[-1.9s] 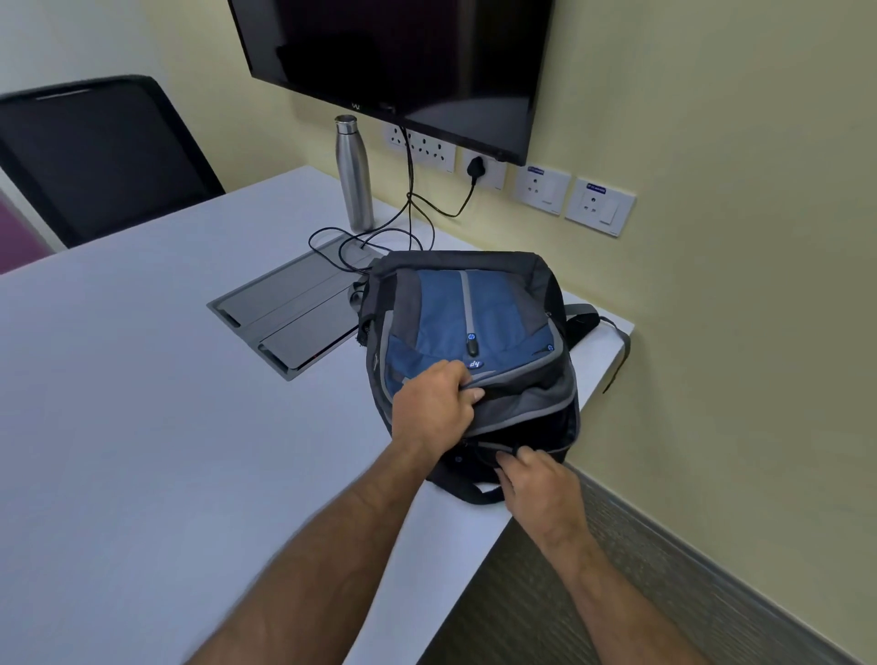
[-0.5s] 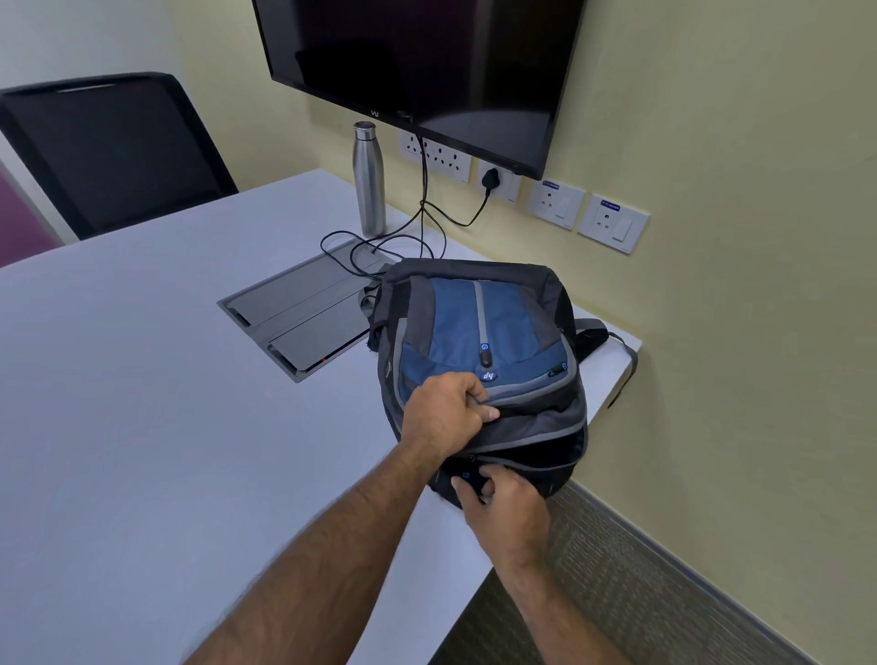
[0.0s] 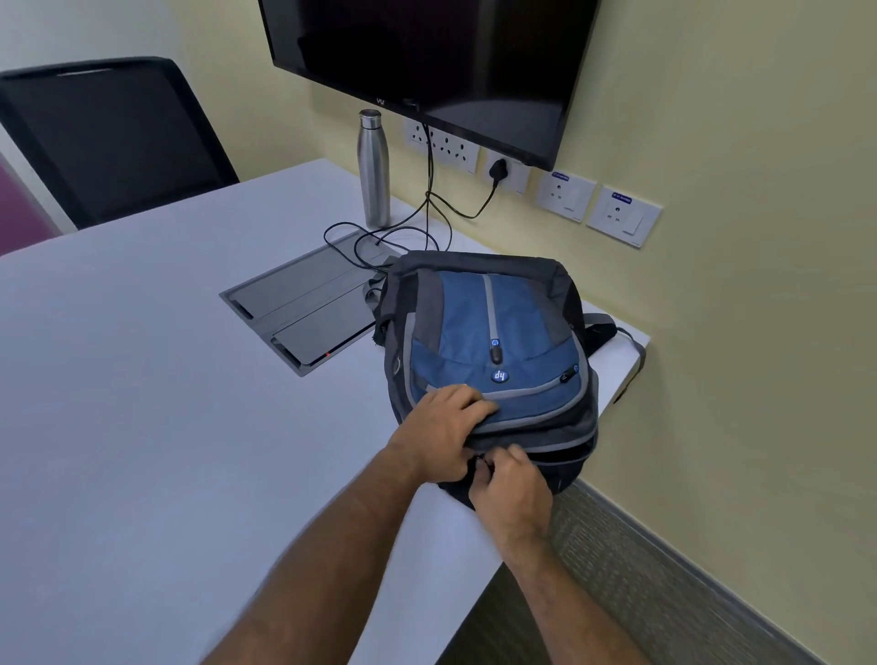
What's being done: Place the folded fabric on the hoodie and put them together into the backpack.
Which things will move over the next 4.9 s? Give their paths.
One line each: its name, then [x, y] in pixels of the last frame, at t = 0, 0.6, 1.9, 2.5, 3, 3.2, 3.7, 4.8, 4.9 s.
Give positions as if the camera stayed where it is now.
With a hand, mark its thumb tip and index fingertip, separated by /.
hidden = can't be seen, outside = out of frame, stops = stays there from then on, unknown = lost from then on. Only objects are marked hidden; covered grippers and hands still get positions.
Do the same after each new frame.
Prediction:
blue, grey and black backpack: [489, 367] [488, 373] [489, 365] [488, 369] [486, 371] [484, 372] [494, 367] [506, 361] [513, 356]
left hand: [472, 457]/[491, 406] [453, 460]/[490, 400] [591, 376]/[553, 331] [592, 378]/[557, 333] [585, 386]/[550, 344] [584, 387]/[549, 346] [593, 379]/[556, 334] [403, 282]/[433, 311] [403, 264]/[438, 301]
right hand: [480, 464]/[486, 472] [571, 490]/[578, 489] [611, 436]/[622, 438] [613, 379]/[614, 375] [601, 342]/[595, 335] [597, 346]/[593, 335] [598, 384]/[587, 354] [619, 376]/[618, 363] [627, 365]/[630, 350]

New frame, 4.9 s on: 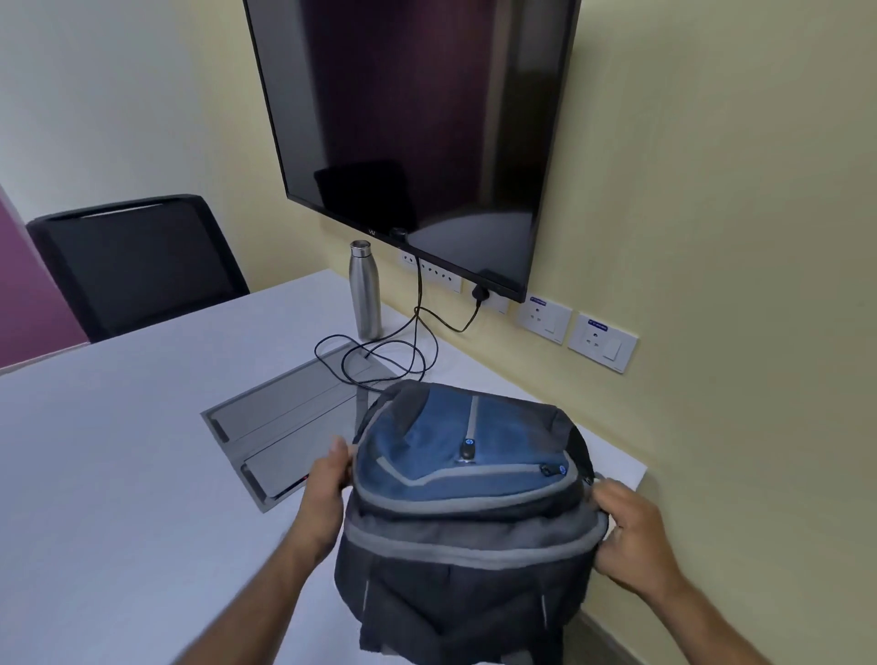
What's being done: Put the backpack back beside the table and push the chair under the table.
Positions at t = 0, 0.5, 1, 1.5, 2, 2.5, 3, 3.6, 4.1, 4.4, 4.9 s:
blue, grey and black backpack: [469, 518] [527, 431] [531, 428] [579, 393] [596, 369] [597, 371] [580, 378] stops
left hand: [341, 430]/[390, 453] [427, 348]/[438, 357] [452, 396]/[441, 384] [501, 343]/[496, 340] [532, 316]/[526, 313] [530, 321]/[517, 310] [548, 362]/[513, 325] [615, 536]/[558, 423] outside unknown
right hand: [598, 531]/[597, 519] [617, 436]/[643, 419] [584, 454]/[611, 428] [632, 405]/[659, 384] [637, 386]/[666, 369] [643, 377]/[681, 366] [652, 403]/[718, 379] [684, 572]/[785, 520] outside unknown

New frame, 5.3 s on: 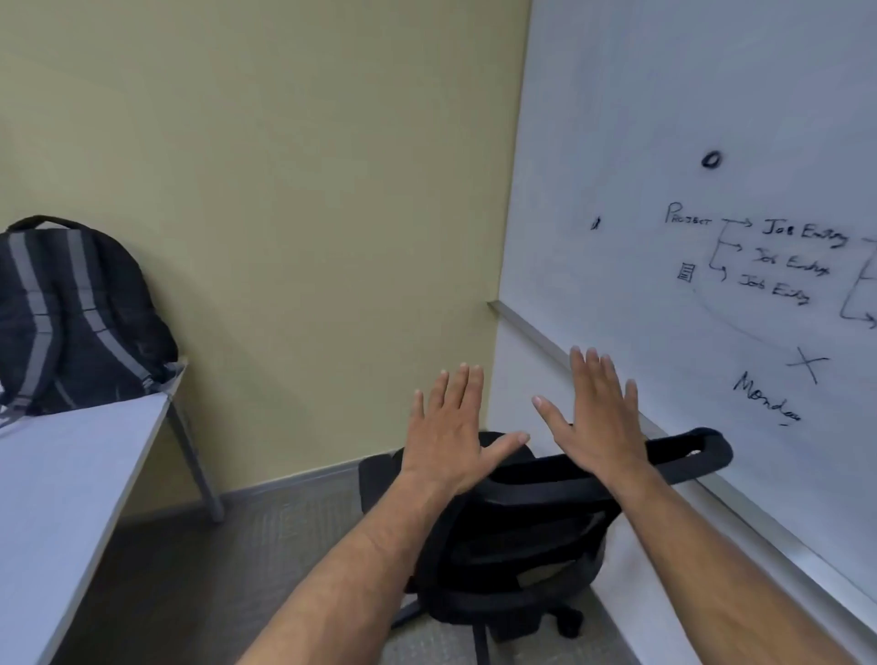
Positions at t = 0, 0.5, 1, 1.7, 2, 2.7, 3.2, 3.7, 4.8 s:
black office chair: [514, 528] [519, 531] [519, 530] [486, 523] [448, 526] [318, 543] [249, 541] [205, 526] [210, 500]
left hand: [529, 431]/[478, 365] [618, 454]/[555, 471] [607, 457]/[544, 477] [548, 455]/[494, 476] [505, 452]/[453, 472] [363, 428]/[323, 473] [259, 399]/[231, 449] [216, 368]/[193, 418] [223, 339]/[208, 382]
right hand: [546, 398]/[585, 353] [632, 447]/[630, 450] [621, 442]/[632, 454] [563, 441]/[584, 450] [518, 437]/[539, 442] [368, 410]/[376, 415] [280, 383]/[273, 395] [226, 357]/[215, 370] [217, 334]/[202, 351]

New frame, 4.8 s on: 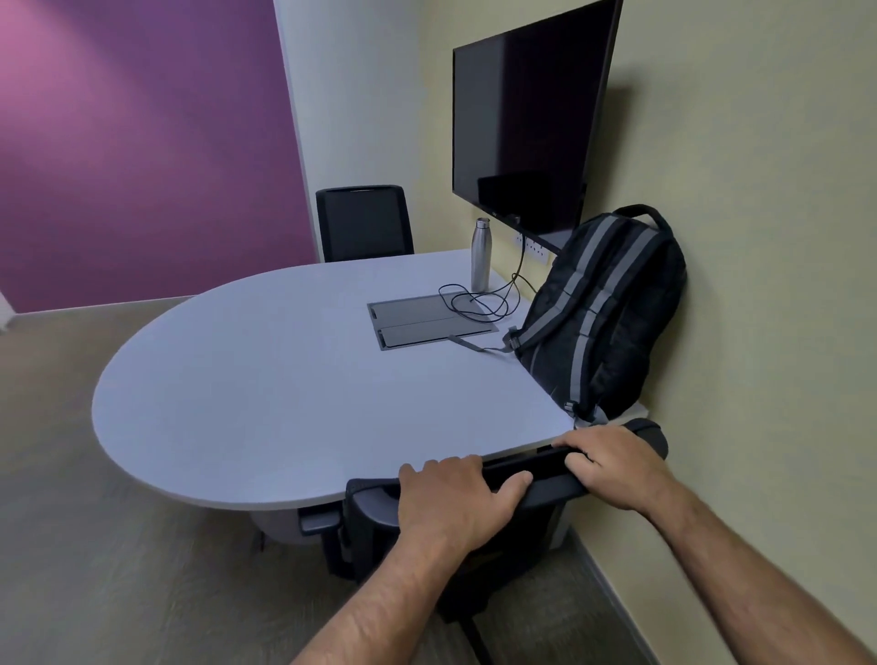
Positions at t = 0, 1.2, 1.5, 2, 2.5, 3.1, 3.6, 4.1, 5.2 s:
black office chair: [480, 548] [552, 602] [539, 574] [524, 532] [524, 519] [535, 505] [537, 493] [534, 480] [537, 483]
left hand: [531, 475]/[475, 494] [558, 526]/[490, 511] [550, 496]/[483, 491] [550, 456]/[489, 468] [550, 439]/[490, 455] [570, 430]/[510, 444] [567, 416]/[510, 433] [557, 403]/[503, 420] [563, 405]/[509, 423]
right hand: [571, 453]/[551, 449] [598, 495]/[584, 490] [595, 470]/[584, 474] [592, 438]/[573, 434] [588, 423]/[569, 420] [603, 409]/[580, 406] [601, 399]/[578, 395] [593, 392]/[571, 389] [596, 392]/[579, 393]

